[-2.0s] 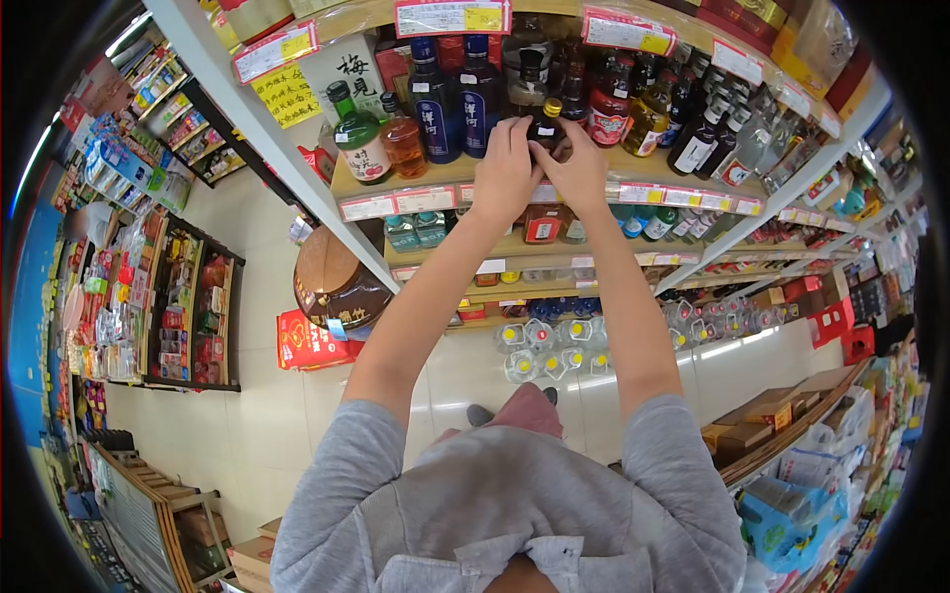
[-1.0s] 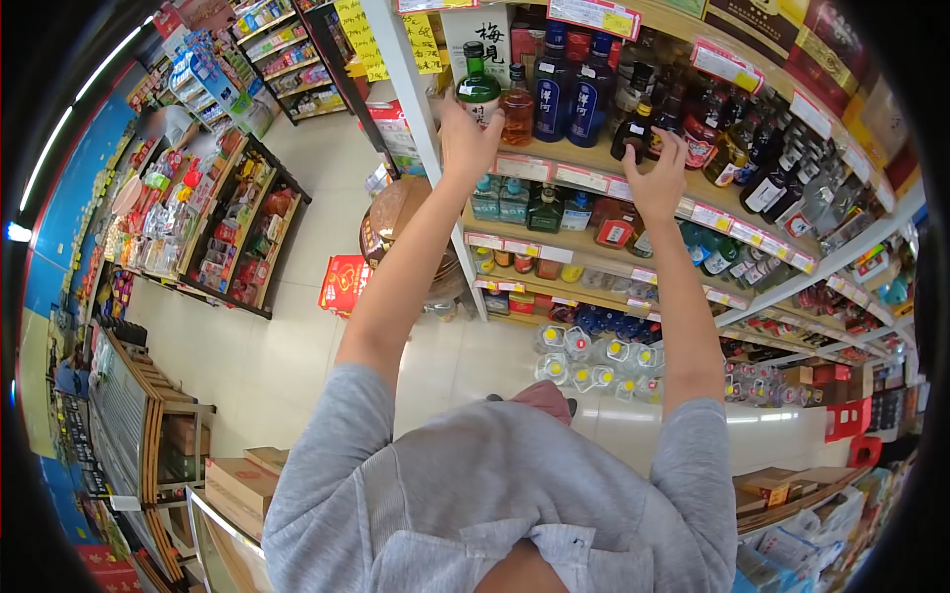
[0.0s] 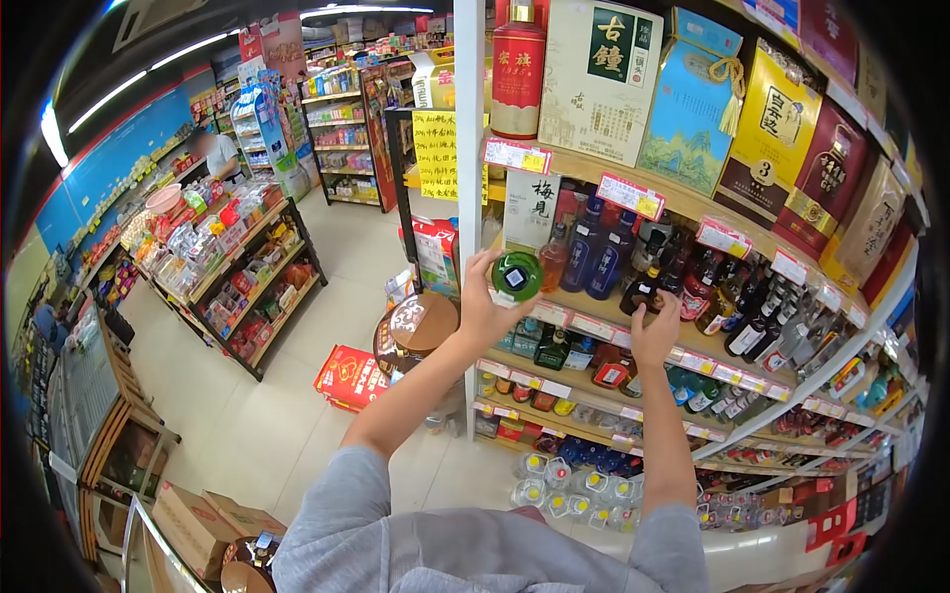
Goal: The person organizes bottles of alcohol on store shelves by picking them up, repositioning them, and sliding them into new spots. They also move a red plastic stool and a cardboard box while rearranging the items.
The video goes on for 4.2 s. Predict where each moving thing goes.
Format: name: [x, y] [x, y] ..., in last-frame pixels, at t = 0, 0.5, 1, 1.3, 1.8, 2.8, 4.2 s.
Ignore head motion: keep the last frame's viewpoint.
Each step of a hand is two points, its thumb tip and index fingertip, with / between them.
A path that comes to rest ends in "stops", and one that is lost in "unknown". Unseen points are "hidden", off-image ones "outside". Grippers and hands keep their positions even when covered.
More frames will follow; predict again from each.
green plum wine bottle with white and pink label: [515, 277] [521, 312] [551, 320] [539, 284] [532, 284] [520, 249] [516, 240]
left hand: [533, 293]/[497, 252] [504, 356]/[550, 293] [527, 295]/[575, 306] [496, 258]/[563, 271] [503, 257]/[559, 268] [542, 272]/[512, 238] [530, 262]/[504, 229]

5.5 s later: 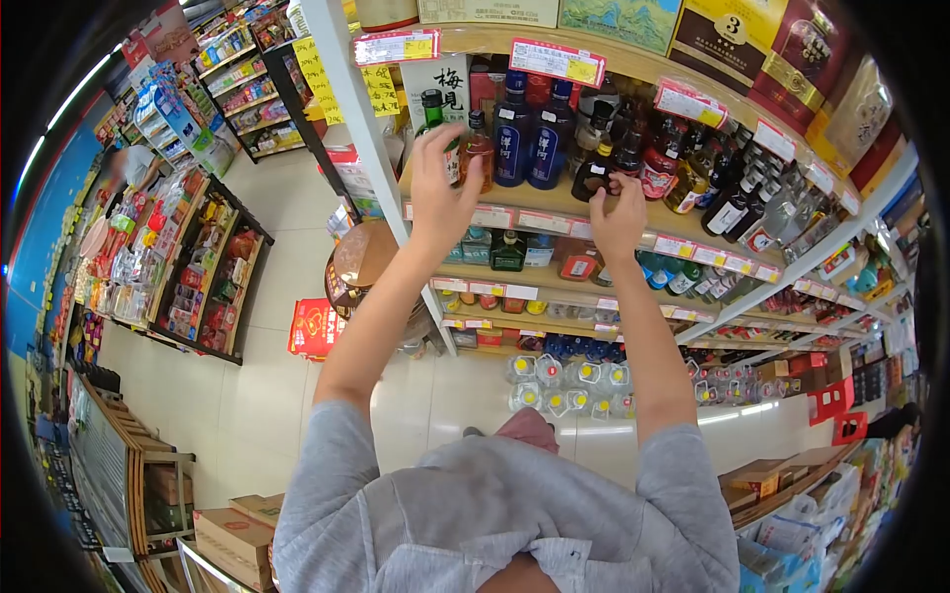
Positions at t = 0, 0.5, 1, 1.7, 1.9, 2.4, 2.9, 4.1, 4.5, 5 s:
blue Yanghe liquor bottle: [511, 136] [514, 139] [517, 142] [514, 143] [515, 143] [533, 162] [539, 220] [518, 144] stops
left hand: [478, 158]/[458, 125] [527, 98]/[502, 87] [532, 109]/[511, 95] [522, 107]/[502, 91] [522, 105]/[503, 90] [529, 131]/[511, 110] [563, 134]/[545, 126] [534, 97]/[511, 79] [547, 97]/[521, 81] [536, 99]/[507, 89]

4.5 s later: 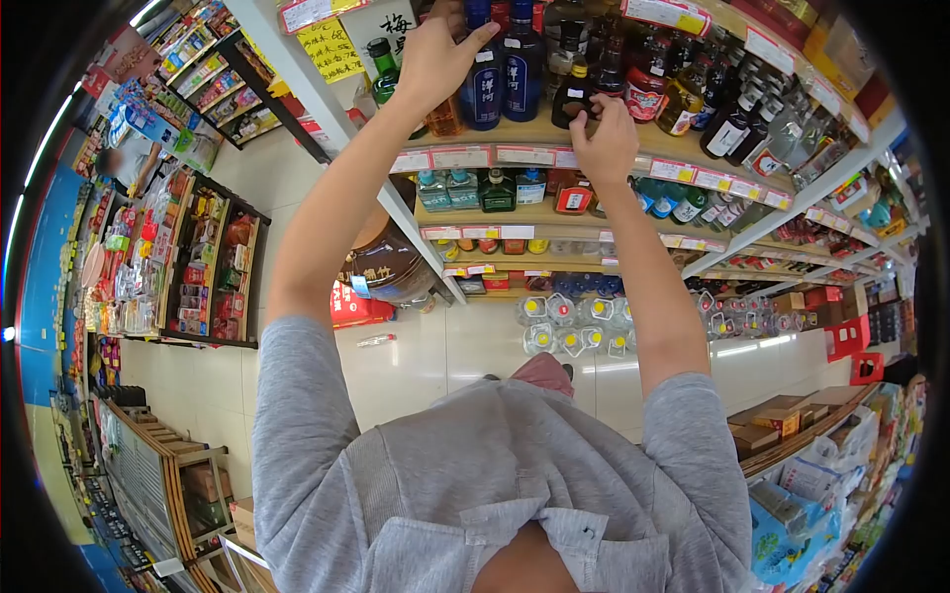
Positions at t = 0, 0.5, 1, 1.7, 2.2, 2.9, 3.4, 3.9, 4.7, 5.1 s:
left hand: [499, 21]/[471, 10] [490, 26]/[459, 22] [545, 279]/[541, 274] [680, 310]/[689, 313] [698, 345]/[692, 355] [725, 396]/[720, 387] [799, 385]/[793, 376] [781, 378]/[774, 372] [818, 349]/[811, 346] [831, 349]/[825, 346]
right hand: [582, 114]/[595, 102] [583, 116]/[597, 102] [591, 120]/[602, 106] [674, 335]/[673, 306] [679, 368]/[668, 369] [701, 432]/[694, 434] [754, 422]/[747, 419] [762, 427]/[756, 425] [817, 393]/[813, 393] [828, 376]/[823, 379]

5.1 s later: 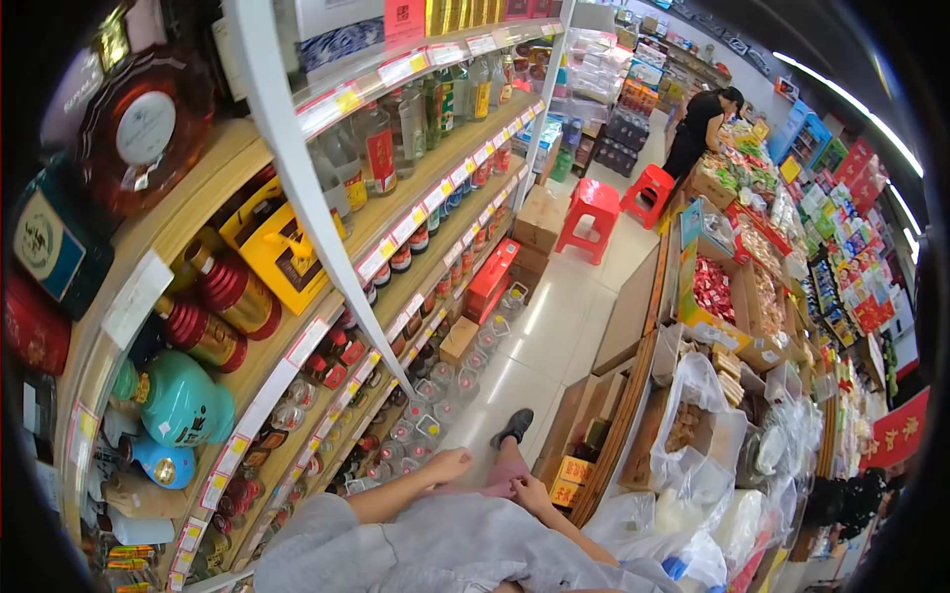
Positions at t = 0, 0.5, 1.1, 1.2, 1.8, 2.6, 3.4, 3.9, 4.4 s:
left hand: [474, 463]/[469, 459] [546, 381]/[539, 379] [570, 306]/[560, 297] [564, 247]/[555, 235] [491, 126]/[485, 119] [490, 106]/[473, 95] [483, 112]/[473, 99] stops
right hand: [513, 481]/[515, 480] [581, 394]/[576, 396] [587, 384]/[582, 387] [590, 378]/[585, 381] [598, 306]/[595, 311] [499, 102]/[490, 90] [499, 110]/[490, 94] [499, 110]/[490, 93] [506, 104]/[496, 91]

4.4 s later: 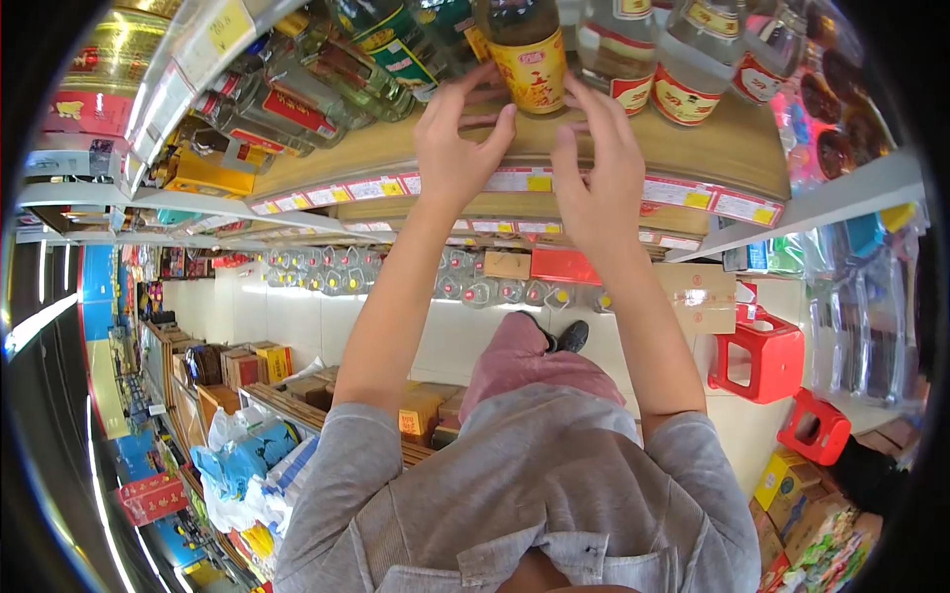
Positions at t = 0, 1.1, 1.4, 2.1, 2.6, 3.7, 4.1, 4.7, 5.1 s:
clear liquor bottle with red and cream label: [698, 64] [698, 64] [698, 64] [698, 64] [698, 64] [712, 79] [698, 66] stops
right hand: [566, 130]/[570, 80] [641, 148]/[655, 98] [643, 147]/[653, 98] [645, 141]/[668, 94] [639, 143]/[662, 100] [716, 114]/[776, 90] [685, 102]/[758, 63] [674, 107]/[735, 64] [681, 110]/[735, 74]

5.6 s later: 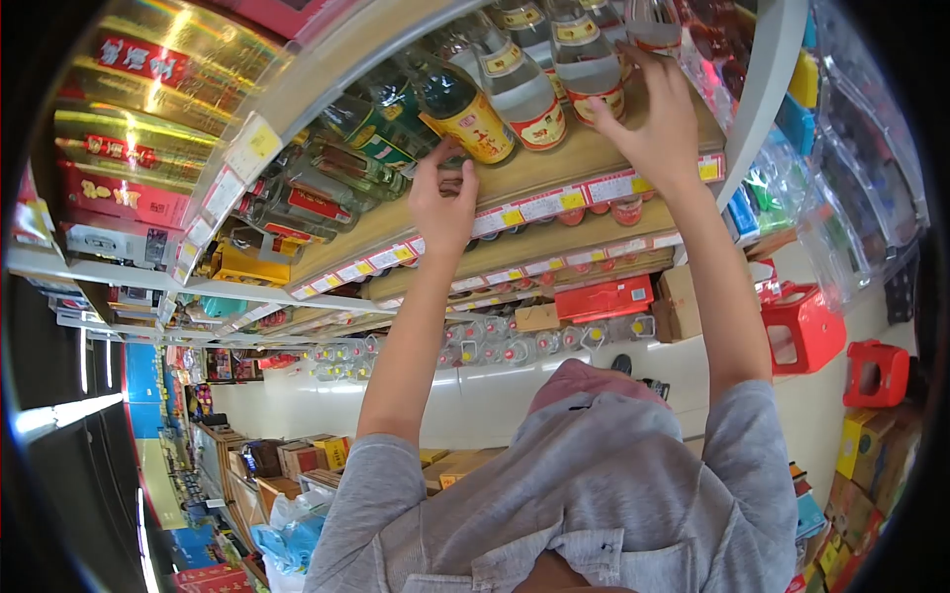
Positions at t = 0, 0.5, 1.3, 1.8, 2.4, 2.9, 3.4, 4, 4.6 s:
left hand: [469, 166]/[448, 141] [469, 167]/[448, 143] [469, 165]/[447, 141] [478, 167]/[449, 146] [469, 167]/[449, 145] [468, 165]/[456, 143] [445, 170]/[428, 159] [413, 197]/[387, 176] [413, 199]/[398, 178]
right hand: [598, 95]/[623, 45] [469, 52]/[481, 25] [473, 33]/[481, 1] [536, 41]/[536, 20] [391, 60]/[418, 24] [398, 63]/[418, 26] [492, 162]/[491, 164] [467, 188]/[481, 197] [466, 192]/[479, 201]

